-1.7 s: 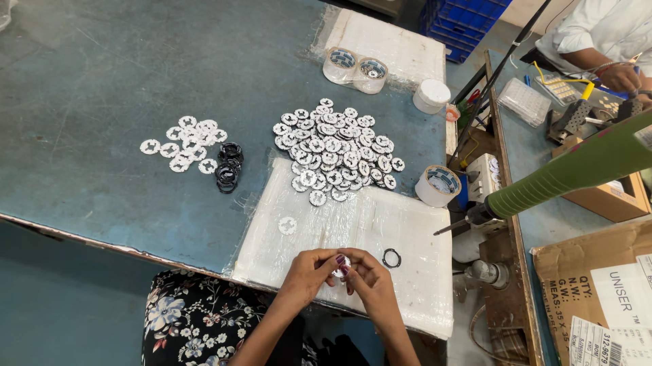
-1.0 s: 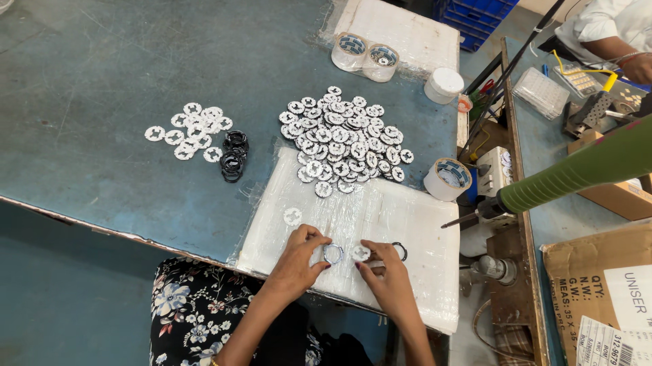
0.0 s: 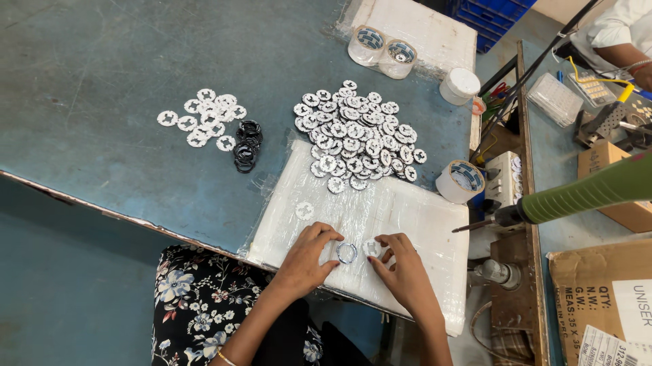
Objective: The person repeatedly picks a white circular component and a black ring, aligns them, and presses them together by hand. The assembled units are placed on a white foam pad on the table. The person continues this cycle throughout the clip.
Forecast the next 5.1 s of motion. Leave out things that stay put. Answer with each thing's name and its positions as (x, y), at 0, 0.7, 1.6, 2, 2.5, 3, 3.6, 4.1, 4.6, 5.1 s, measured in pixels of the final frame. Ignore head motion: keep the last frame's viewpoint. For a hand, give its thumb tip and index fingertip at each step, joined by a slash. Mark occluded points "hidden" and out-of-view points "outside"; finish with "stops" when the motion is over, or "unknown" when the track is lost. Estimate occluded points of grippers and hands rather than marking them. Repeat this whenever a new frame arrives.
white slotted disc: (372, 249) (343, 250) (339, 252) (337, 250) (345, 247) (362, 167) hidden hidden hidden hidden
black plastic ring: (346, 253) (343, 253) (339, 253) (337, 250) (345, 245) (362, 168) hidden hidden hidden hidden
black plastic ring: (407, 252) (407, 252) (407, 252) (407, 252) (407, 252) (407, 252) (406, 251) (360, 243) (346, 244) (346, 244)
white slotted disc: (304, 210) (304, 210) (304, 210) (304, 210) (304, 210) (304, 210) (304, 210) (304, 210) (304, 210) (332, 211)
left hand: (338, 266)/(340, 240) (319, 257)/(333, 239) (332, 247)/(332, 233) (332, 248)/(331, 246) (336, 249)/(332, 242) (334, 241)/(328, 230) (328, 237)/(329, 230) (329, 241)/(331, 233) (326, 246)/(326, 239) (325, 253)/(327, 243)
right hand: (370, 260)/(374, 240) (341, 265)/(349, 242) (336, 267)/(342, 242) (344, 255)/(341, 241) (350, 247)/(348, 244) (369, 170)/(369, 169) (397, 259)/(413, 239) (372, 244)/(361, 243) (340, 226)/(344, 215) (323, 224)/(327, 204)

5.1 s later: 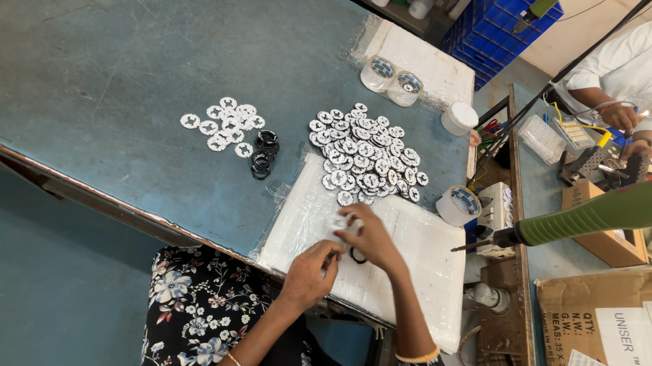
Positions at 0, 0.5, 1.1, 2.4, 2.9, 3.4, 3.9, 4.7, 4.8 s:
black plastic ring: (359, 254) (362, 251) (361, 254) (359, 255) (359, 253) (356, 253) (357, 252) (350, 250) (347, 249)
white slotted disc: (339, 223) (395, 266) (396, 266) (368, 254) (360, 253) (356, 254) (357, 252) (350, 251) (346, 250)
left hand: (338, 260)/(340, 252) (362, 270)/(360, 238) (364, 268)/(365, 245) (340, 262)/(351, 225) (339, 260)/(350, 222) (337, 260)/(349, 224) (338, 259)/(350, 223) (348, 247)/(353, 232) (345, 242)/(351, 234)
right hand: (336, 233)/(340, 214) (389, 280)/(400, 251) (396, 282)/(399, 253) (370, 267)/(372, 243) (364, 268)/(358, 243) (362, 268)/(354, 244) (362, 267)/(355, 242) (349, 263)/(352, 240) (347, 262)/(349, 238)

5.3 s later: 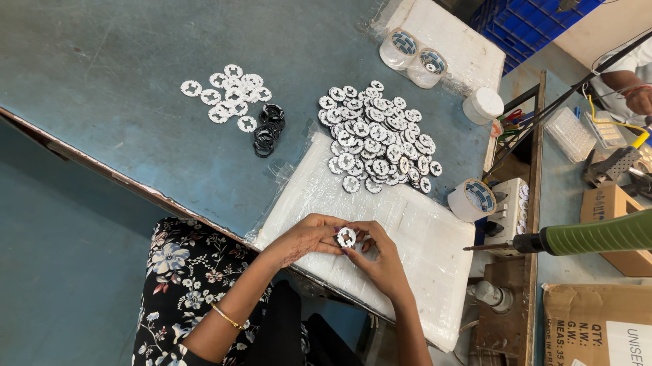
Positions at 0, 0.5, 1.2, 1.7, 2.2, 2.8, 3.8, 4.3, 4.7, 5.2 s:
black plastic ring: (345, 238) (346, 239) (345, 237) (346, 240) (361, 186) hidden hidden hidden hidden hidden
white slotted disc: (345, 238) (346, 239) (345, 238) (345, 241) (361, 186) hidden hidden hidden hidden hidden
pile of assembled black-and-white discs: (377, 137) (377, 137) (377, 137) (377, 137) (377, 137) (366, 134) (372, 123) stops
pile of white slotted discs: (231, 95) (231, 95) (231, 95) (231, 95) (231, 95) (231, 95) (231, 95) (226, 89) (243, 105) (251, 123)
pile of black rings: (269, 130) (269, 130) (269, 130) (269, 130) (269, 130) (269, 130) (269, 130) (260, 123) (268, 131) (273, 152)
left hand: (335, 230)/(352, 228) (340, 234)/(350, 228) (336, 242)/(344, 229) (338, 238)/(341, 234) (330, 230)/(327, 218) (317, 232)/(324, 222) (227, 143)/(202, 120) (226, 74)/(211, 30) (247, 108)/(257, 73) (252, 153)/(239, 114)
right hand: (343, 252)/(348, 229) (343, 253)/(349, 233) (351, 239)/(351, 234) (351, 241)/(349, 239) (367, 183)/(363, 179) (312, 172)/(336, 140) (333, 137)/(360, 113) (201, 134)/(219, 93) (225, 150)/(234, 121) (258, 164)/(261, 152)

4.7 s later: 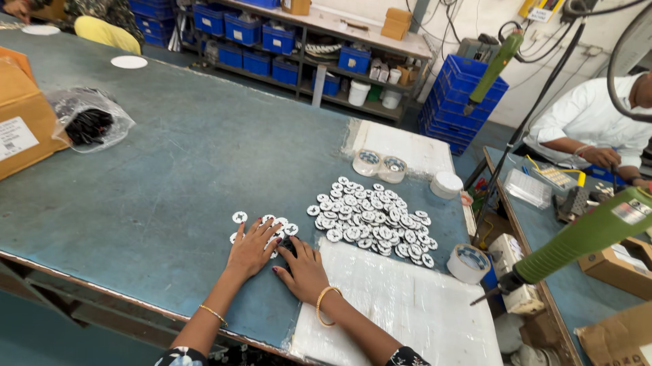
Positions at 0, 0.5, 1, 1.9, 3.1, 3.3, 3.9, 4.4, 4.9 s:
pile of white slotted discs: (267, 231) (277, 244) (282, 242) (299, 236) (313, 237) stops
pile of black rings: (289, 247) (298, 264) (300, 267) (311, 259) stops
small bunch of black rings: hidden hidden hidden (392, 313) (405, 299) stops
black plastic ring: hidden hidden hidden hidden (430, 322) (436, 340) (441, 335) stops
white slotted disc: hidden hidden hidden hidden (395, 306) (401, 332) (435, 350) (471, 353) (469, 349)
left hand: (291, 230)/(293, 206) (300, 262)/(286, 236) (305, 252)/(293, 223) (310, 238)/(315, 223) (395, 307)/(392, 314) (401, 336)/(398, 325) (429, 354)/(427, 357) (448, 355)/(435, 315) (452, 358)/(437, 323)
right hand: (272, 267)/(276, 243) (300, 272)/(300, 262) (309, 279)/(310, 266) (397, 312)/(393, 302) (433, 328)/(430, 319) (440, 347)/(437, 346) (444, 365)/(441, 340) outside/(476, 346) (473, 364)/(473, 342)

